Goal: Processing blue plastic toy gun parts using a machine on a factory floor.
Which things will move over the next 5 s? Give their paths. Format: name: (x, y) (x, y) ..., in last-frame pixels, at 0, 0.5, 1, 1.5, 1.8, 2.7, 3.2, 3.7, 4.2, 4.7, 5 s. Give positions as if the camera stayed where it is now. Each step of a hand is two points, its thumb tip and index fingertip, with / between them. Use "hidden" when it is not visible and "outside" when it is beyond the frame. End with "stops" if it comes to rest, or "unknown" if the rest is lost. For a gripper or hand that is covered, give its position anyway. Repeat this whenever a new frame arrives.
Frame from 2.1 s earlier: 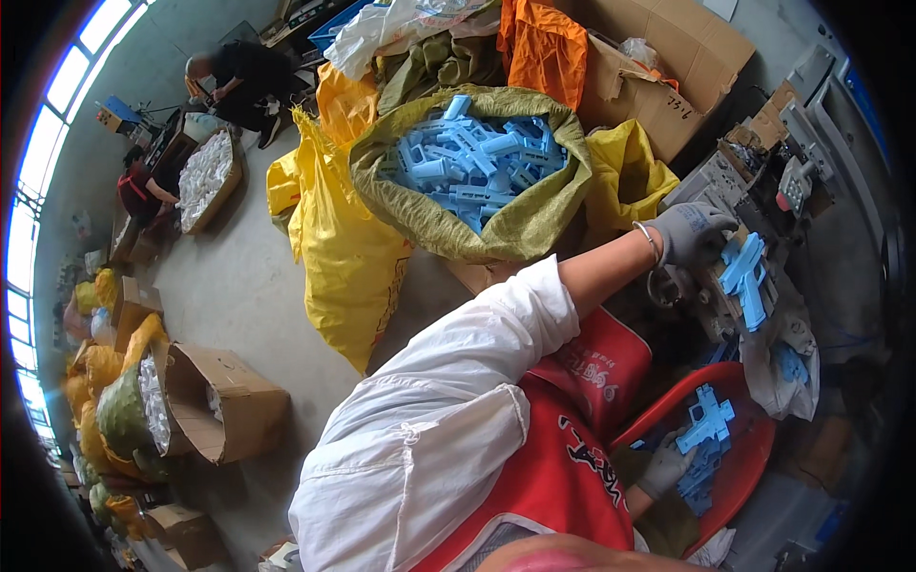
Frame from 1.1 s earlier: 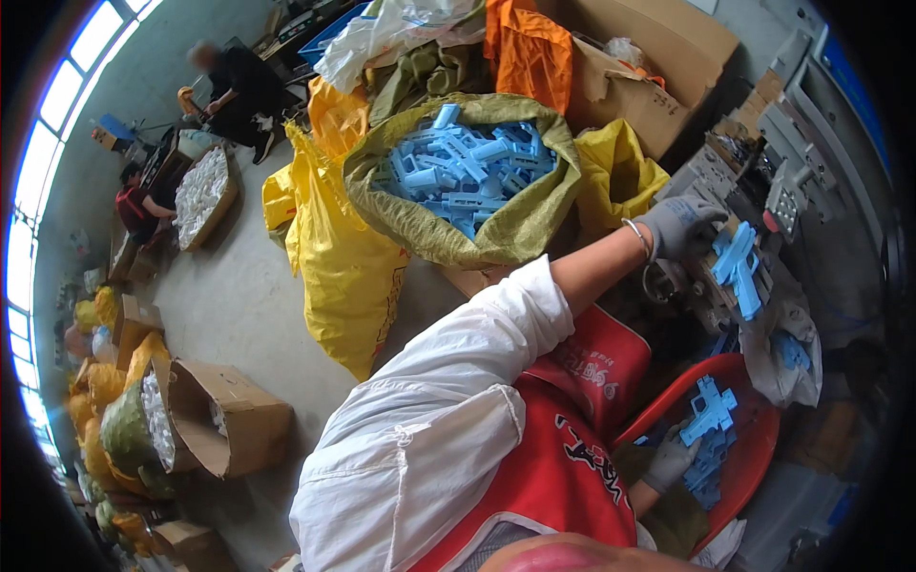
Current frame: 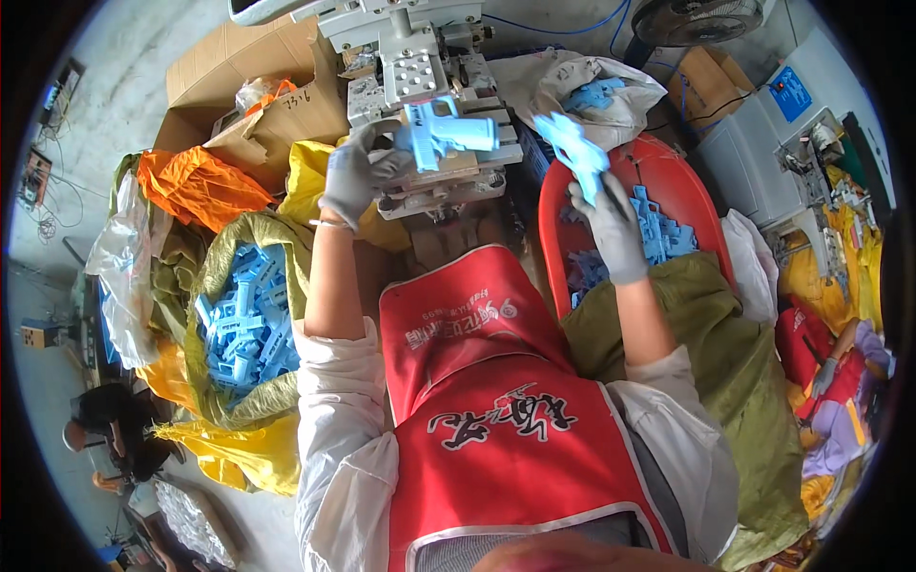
blue plastic toy gun: (441, 133) (323, 240) hidden hidden hidden hidden hidden hidden hidden hidden hidden
blue plastic toy gun: (575, 149) (439, 142) (439, 140) (439, 140) (439, 140) (439, 140) (442, 133) (255, 245) hidden hidden hidden
blue plastic toy gun: hidden hidden hidden hidden hidden (618, 242) (575, 151) (445, 140) stops
left hand: (400, 157)/(393, 128) (313, 282)/(296, 262) (231, 366)/(220, 360) (295, 327)/(287, 315) (303, 341)/(297, 331) (337, 244)/(333, 227) (407, 158)/(402, 127) (253, 285)/(243, 275) (235, 330)/(220, 324) (290, 293)/(281, 280) (310, 260)/(303, 246)
right hand: (597, 192)/(589, 167) (487, 162)/(464, 133) (607, 207)/(607, 194) (587, 226)/(588, 215) (593, 211)/(583, 196) (632, 257)/(632, 243) (611, 185)/(608, 163) (488, 149)/(476, 130) (588, 222)/(587, 217) (577, 254)/(582, 223) (598, 231)/(603, 212)

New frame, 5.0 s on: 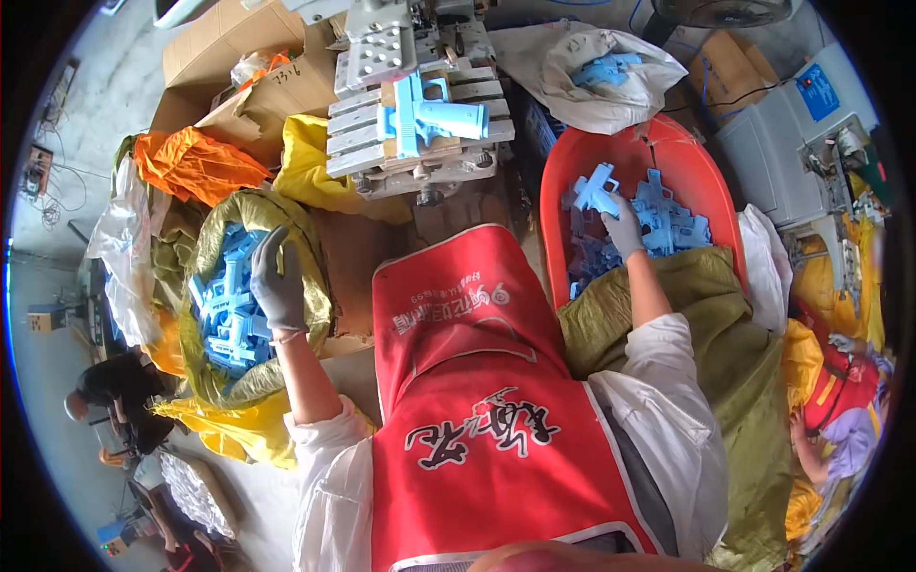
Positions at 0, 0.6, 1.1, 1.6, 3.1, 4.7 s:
blue plastic toy gun: (425, 116) (425, 116) (342, 127) (219, 263) hidden hidden
blue plastic toy gun: (597, 193) (604, 183) (477, 102) (428, 114) (428, 114) (233, 241)
left hand: (291, 241)/(285, 226) (383, 144)/(378, 109) (314, 169)/(303, 151) (214, 304)/(205, 294) (307, 223)/(305, 208) (235, 277)/(225, 271)
right hand: (606, 214)/(613, 194) (622, 216)/(621, 196) (519, 134)/(513, 102) (535, 119)/(534, 94) (593, 268)/(588, 250) (535, 137)/(531, 99)

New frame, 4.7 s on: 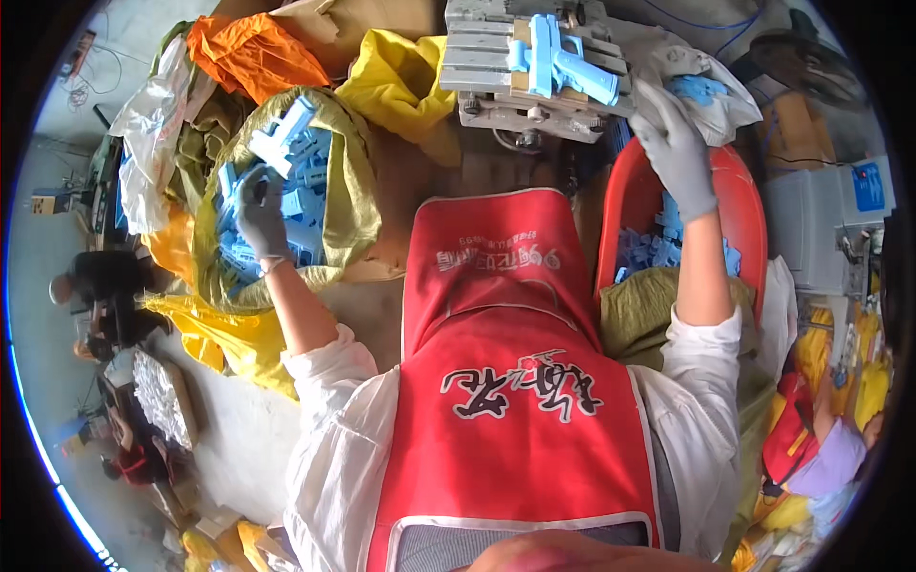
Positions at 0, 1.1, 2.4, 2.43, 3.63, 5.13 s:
blue plastic toy gun: hidden (660, 215) (678, 104) (677, 93) (546, 60) (546, 60)
left hand: (273, 177)/(262, 170) (425, 174)/(429, 159) (501, 65)/(503, 44) (496, 60)/(496, 40) (285, 190)/(280, 183) (508, 76)/(503, 44)
right hand: (637, 116)/(643, 83) (675, 216)/(671, 202) (699, 154)/(680, 127) (696, 141)/(680, 116) (668, 228)/(668, 219) (645, 202)/(670, 171)

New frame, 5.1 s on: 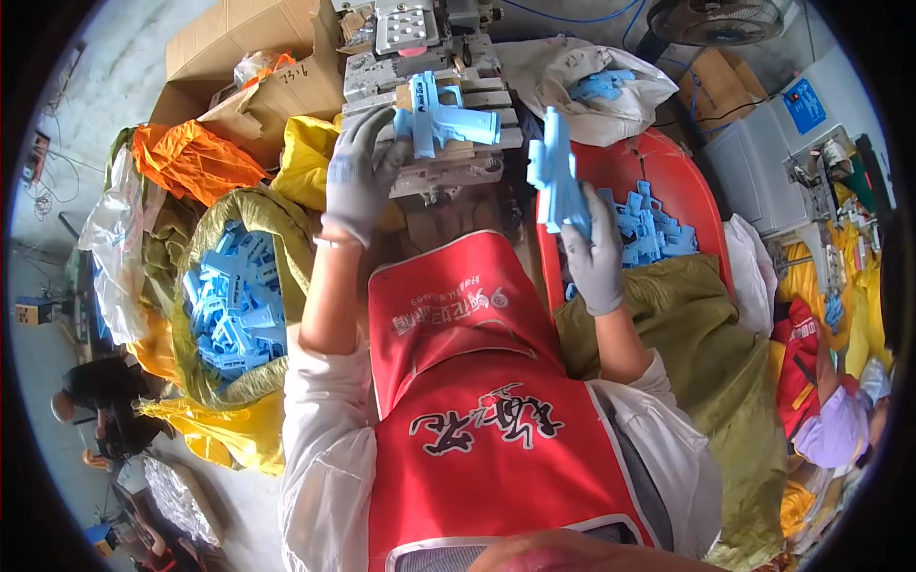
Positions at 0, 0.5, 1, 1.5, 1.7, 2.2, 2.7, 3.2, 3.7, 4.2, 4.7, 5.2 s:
blue plastic toy gun: (441, 119) (334, 126) (205, 288) hidden hidden hidden hidden hidden hidden hidden hidden hidden
blue plastic toy gun: (558, 174) (452, 108) (432, 116) (441, 122) (441, 122) (441, 122) (441, 122) (440, 117) (283, 194) (217, 263) hidden hidden
blue plastic toy gun: hidden hidden hidden hidden hidden hidden hidden (605, 214) (439, 115) (446, 119) stops
left hand: (407, 146)/(396, 115) (305, 166)/(297, 147) (196, 308)/(185, 313) (223, 287)/(214, 279) (273, 247)/(266, 230) (381, 267)/(379, 253) (359, 228)/(357, 212) (401, 133)/(398, 104) (270, 233)/(259, 218) (226, 300)/(212, 295) (239, 293)/(234, 284) (260, 274)/(258, 265)
right hand: (565, 225)/(583, 188) (494, 135)/(488, 98) (481, 135)/(454, 111) (586, 253)/(586, 243) (583, 249)/(582, 241) (560, 222)/(565, 212) (577, 226)/(585, 212) (623, 231)/(621, 210) (485, 136)/(468, 110) (534, 156)/(530, 125) (624, 237)/(622, 232) (621, 256)/(615, 240)

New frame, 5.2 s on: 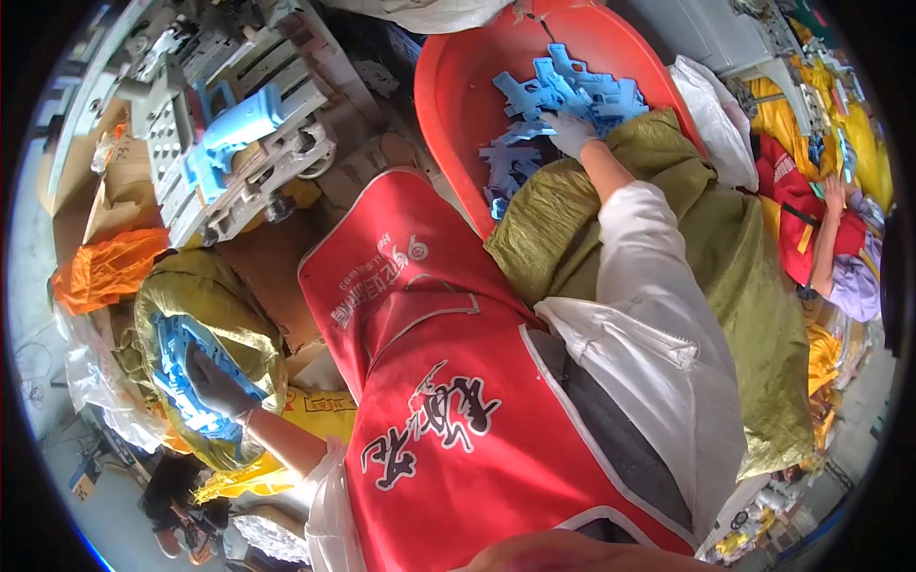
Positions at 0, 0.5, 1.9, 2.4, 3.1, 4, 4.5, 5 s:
blue plastic toy gun: (226, 136) (226, 136) (158, 326) hidden hidden hidden hidden hidden
blue plastic toy gun: hidden (511, 112) (247, 104) (232, 129) (232, 129) (245, 111) (156, 271) hidden
blue plastic toy gun: hidden hidden hidden hidden hidden (497, 73) (228, 126) (228, 130)
left hand: (195, 352)/(191, 341) (173, 272)/(164, 256) (190, 352)/(177, 345) (181, 413)/(172, 415) (202, 349)/(199, 340) (214, 169)/(198, 139) (169, 320)/(156, 312) (190, 420)/(182, 418)
right hand: (560, 137)/(548, 121) (537, 117)/(529, 88) (288, 103)/(277, 74) (554, 85)/(551, 84) (489, 121)/(492, 99) (536, 87)/(529, 63) (283, 109)/(262, 90) (482, 83)/(470, 68)

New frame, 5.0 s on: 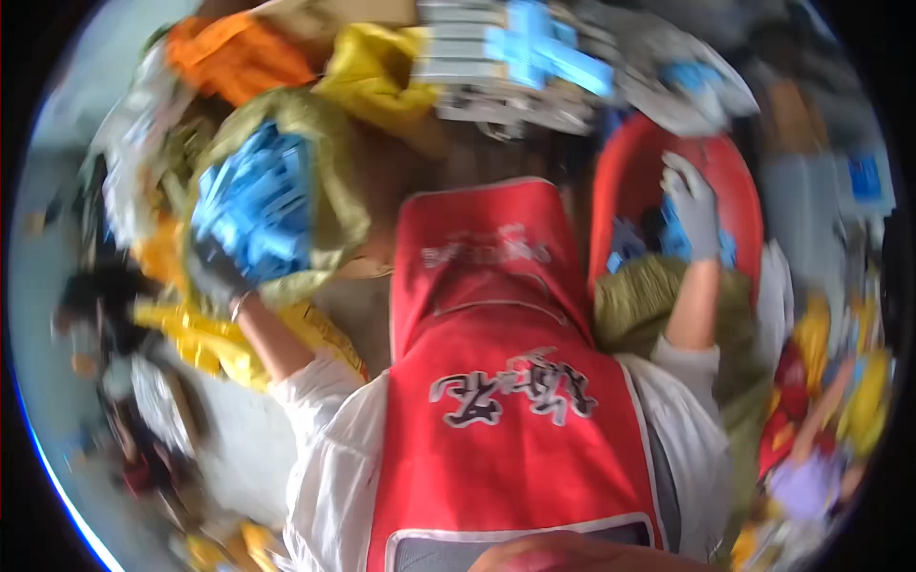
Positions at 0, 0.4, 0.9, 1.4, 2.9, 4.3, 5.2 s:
blue plastic toy gun: (542, 50) (542, 50) (542, 50) (542, 50) (300, 105) hidden hidden
blue plastic toy gun: hidden hidden hidden (617, 234) (537, 51) stops
blue plastic toy gun: hidden hidden hidden hidden hidden (639, 206) (651, 222)
left hand: (204, 238)/(197, 231) (281, 182)/(275, 169) (318, 187)/(315, 177) (349, 187)/(350, 177) (276, 157)/(272, 142) (304, 193)/(305, 183) (422, 87)/(424, 64)
right hand: (671, 172)/(667, 156) (639, 229)/(638, 226) (599, 232)/(618, 225) (601, 231)/(607, 226) (576, 85)/(561, 51) (632, 226)/(631, 221) (654, 236)/(656, 227)

